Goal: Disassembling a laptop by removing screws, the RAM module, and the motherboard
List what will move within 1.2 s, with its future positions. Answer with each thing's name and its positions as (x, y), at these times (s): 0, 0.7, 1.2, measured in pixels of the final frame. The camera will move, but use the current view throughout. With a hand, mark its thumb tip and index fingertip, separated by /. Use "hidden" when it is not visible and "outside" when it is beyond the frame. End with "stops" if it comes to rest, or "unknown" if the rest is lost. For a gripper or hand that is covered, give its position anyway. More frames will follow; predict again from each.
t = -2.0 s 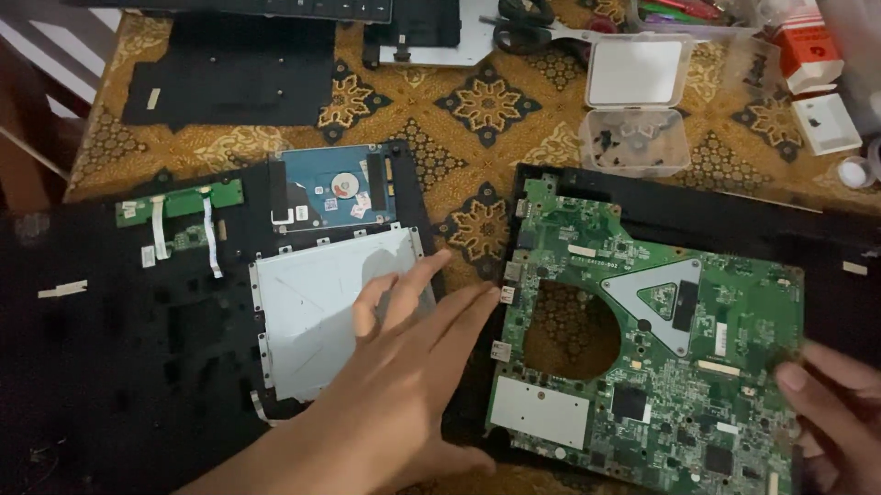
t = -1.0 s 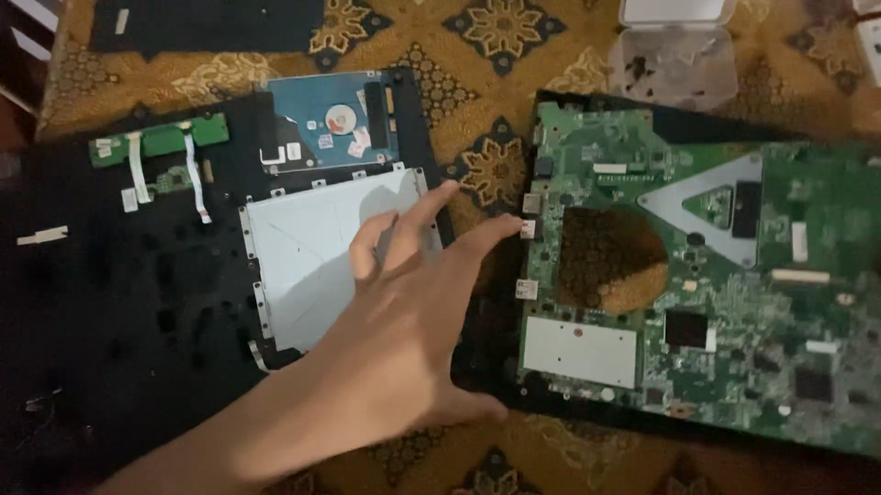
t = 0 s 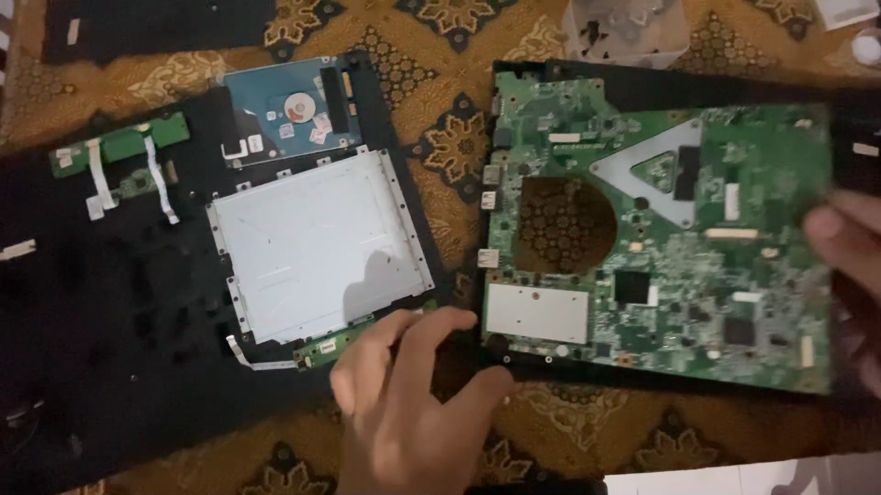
left hand: (503, 379)/(482, 340) (510, 374)/(513, 382) (503, 367)/(488, 314)
right hand: (824, 213)/(815, 195) (791, 226)/(788, 197) (788, 228)/(803, 202)

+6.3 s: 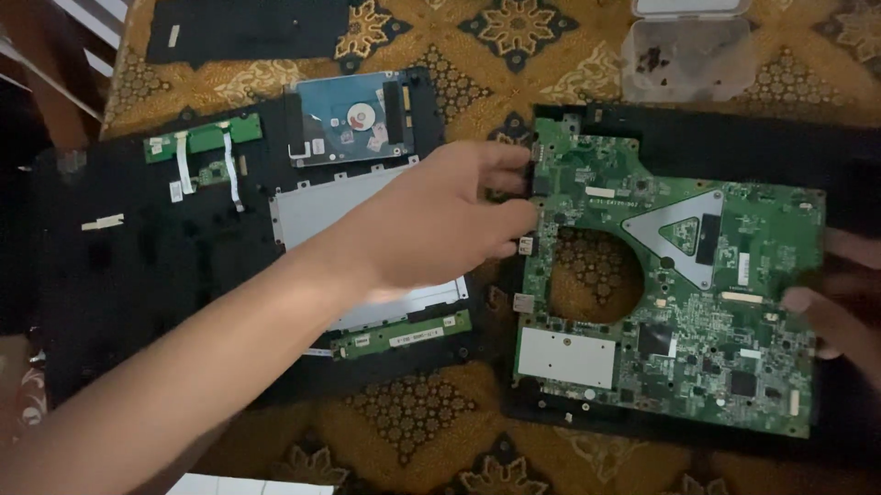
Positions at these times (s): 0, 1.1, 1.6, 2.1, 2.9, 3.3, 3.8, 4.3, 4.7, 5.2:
green laptop motherboard: (670, 286) (661, 257) (654, 260) (654, 260) (642, 240) (634, 234) (719, 201) (828, 204) outside (824, 207)
black laptop bottom case: (791, 282) (791, 282) (791, 282) (791, 282) (743, 290) (741, 285) (783, 265) (880, 218) outside outside
left hand: (540, 213)/(527, 149) (485, 378)/(533, 257) (532, 382)/(513, 236) (532, 413)/(514, 245) (514, 383)/(491, 249) (486, 296)/(486, 253) (499, 336)/(537, 247) (535, 426)/(659, 230) unknown
right hand: (782, 293)/(792, 287) (828, 326)/(800, 315) unknown

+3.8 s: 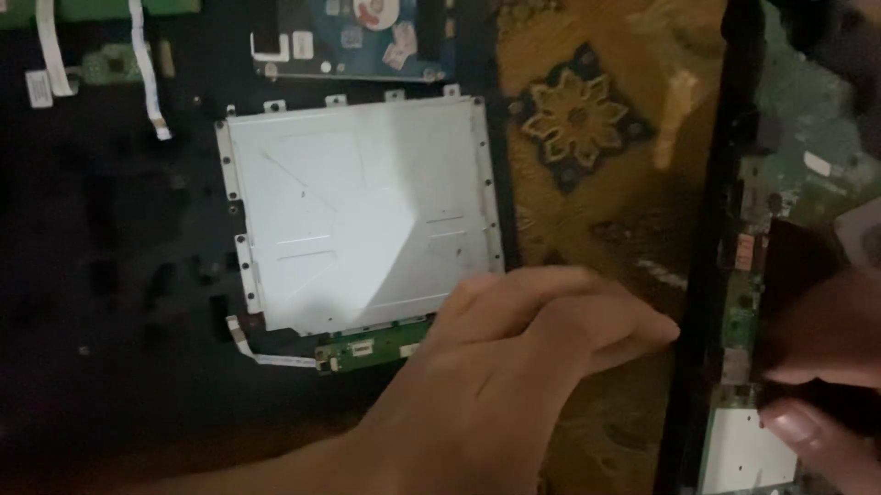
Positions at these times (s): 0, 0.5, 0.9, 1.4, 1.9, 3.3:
green laptop motherboard: (819, 227) outside outside outside outside (783, 297)
black laptop bottom case: (785, 275) outside outside outside (806, 310) (757, 313)
right hand: (767, 404)/(740, 374) outside outside outside (685, 389)/(691, 357) (872, 308)/outside

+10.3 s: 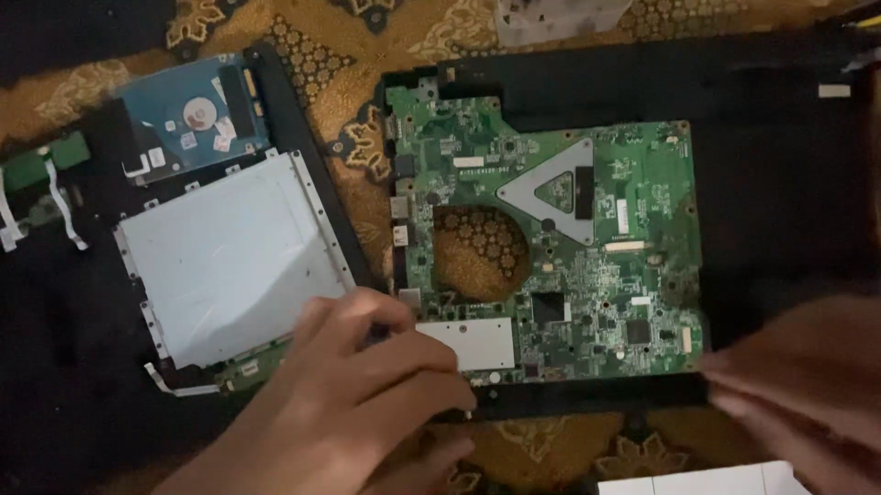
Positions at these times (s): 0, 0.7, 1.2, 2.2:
left hand: (469, 451)/(481, 406) (473, 441)/(478, 419) (464, 401)/(454, 405) (461, 386)/(450, 420)
right hand: (724, 402)/(697, 348) (513, 472)/(484, 396) (504, 456)/(489, 399) (490, 431)/(478, 387)

